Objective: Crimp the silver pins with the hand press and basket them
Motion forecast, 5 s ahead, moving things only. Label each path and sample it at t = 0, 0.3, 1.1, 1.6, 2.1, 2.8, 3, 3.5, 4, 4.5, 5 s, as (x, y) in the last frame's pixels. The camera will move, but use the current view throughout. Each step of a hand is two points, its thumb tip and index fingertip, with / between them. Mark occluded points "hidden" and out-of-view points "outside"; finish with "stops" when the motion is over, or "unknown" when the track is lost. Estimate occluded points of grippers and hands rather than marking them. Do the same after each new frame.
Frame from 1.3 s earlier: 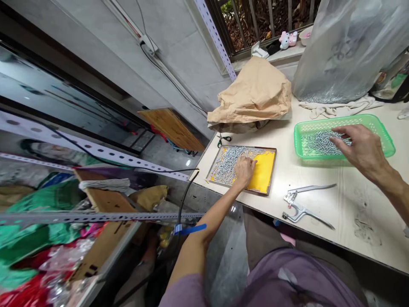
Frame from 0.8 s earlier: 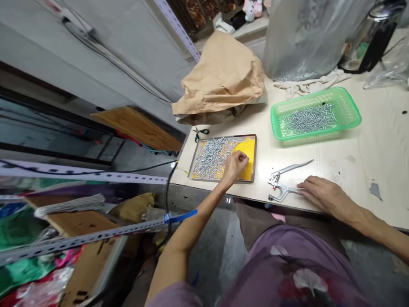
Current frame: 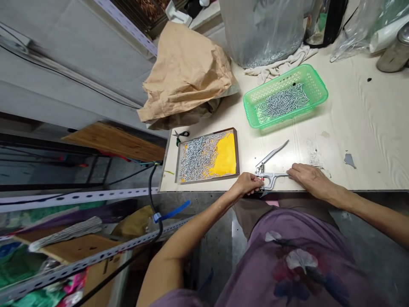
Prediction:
silver hand press pliers: (270, 170) (271, 170) (272, 172) (277, 169) (285, 167) (285, 167) (274, 168) (268, 178) (270, 172) stops
left hand: (264, 183)/(259, 187) (264, 183)/(259, 187) (266, 183)/(260, 187) (276, 178)/(275, 166) (286, 176)/(284, 162) (287, 173)/(284, 163) (293, 182)/(294, 170) (306, 194)/(302, 177) (274, 173)/(278, 168) (216, 149)/(215, 152) (212, 151)/(217, 151)
right hand: (292, 174)/(291, 179) (289, 175)/(290, 176) (286, 174)/(283, 157) (287, 173)/(285, 161) (292, 175)/(289, 162) (289, 171)/(288, 161) (293, 159)/(290, 154) (269, 164)/(266, 163) (247, 169)/(250, 174) (268, 112)/(261, 105) (291, 164)/(286, 164)

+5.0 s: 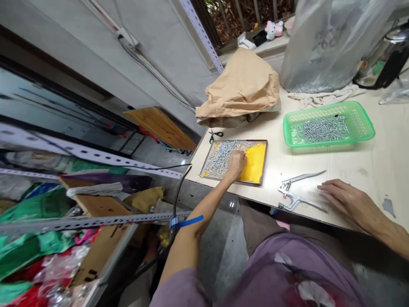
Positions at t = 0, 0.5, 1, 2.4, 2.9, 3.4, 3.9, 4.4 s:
silver hand press pliers: (295, 193) (296, 194) (294, 190) (304, 189) (304, 190) (290, 185) (292, 182) (297, 186)
small silver pin: (245, 155) (284, 197) (284, 197) hidden hidden (282, 190) (292, 159) (309, 111)
left hand: (242, 157)/(245, 158) (287, 199)/(283, 202) (284, 200)/(283, 204) (302, 194)/(305, 182) (303, 193)/(305, 188) (325, 214)/(320, 198) (333, 224)/(324, 195) (336, 230)/(330, 200)
right hand: (325, 193)/(316, 191) (316, 206)/(311, 206) (318, 198)/(312, 202) (310, 195)/(310, 184) (311, 193)/(310, 188) (311, 167)/(311, 168) (282, 195)/(282, 199) (304, 116)/(304, 106)

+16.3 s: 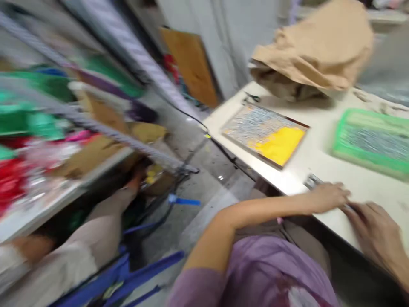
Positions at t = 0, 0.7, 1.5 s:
silver hand press pliers: (320, 188) (333, 190) (330, 187)
left hand: (341, 202)/(337, 202) (334, 189)/(338, 181) (298, 176)/(295, 181)
right hand: (344, 210)/(342, 208) (340, 208)/(345, 189) (355, 202)/(342, 198)

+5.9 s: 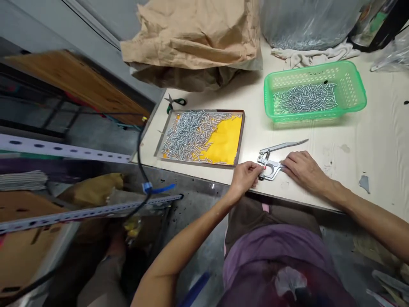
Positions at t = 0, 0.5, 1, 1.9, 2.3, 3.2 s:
silver hand press pliers: (273, 161) (273, 162) (276, 168) (278, 174) (280, 174) (293, 175)
small silver pin: (264, 167) (264, 171) (265, 174) (268, 181) (268, 181) hidden
left hand: (263, 167)/(261, 172) (263, 172)/(262, 177) (267, 177)/(262, 180) (267, 185)/(264, 190) (269, 187)/(265, 191) (291, 185)/(296, 166)
right hand: (282, 167)/(282, 167) (283, 167)/(283, 167) (283, 173)/(286, 172) (287, 156)/(285, 155) (296, 189)/(294, 155) (299, 184)/(296, 168)

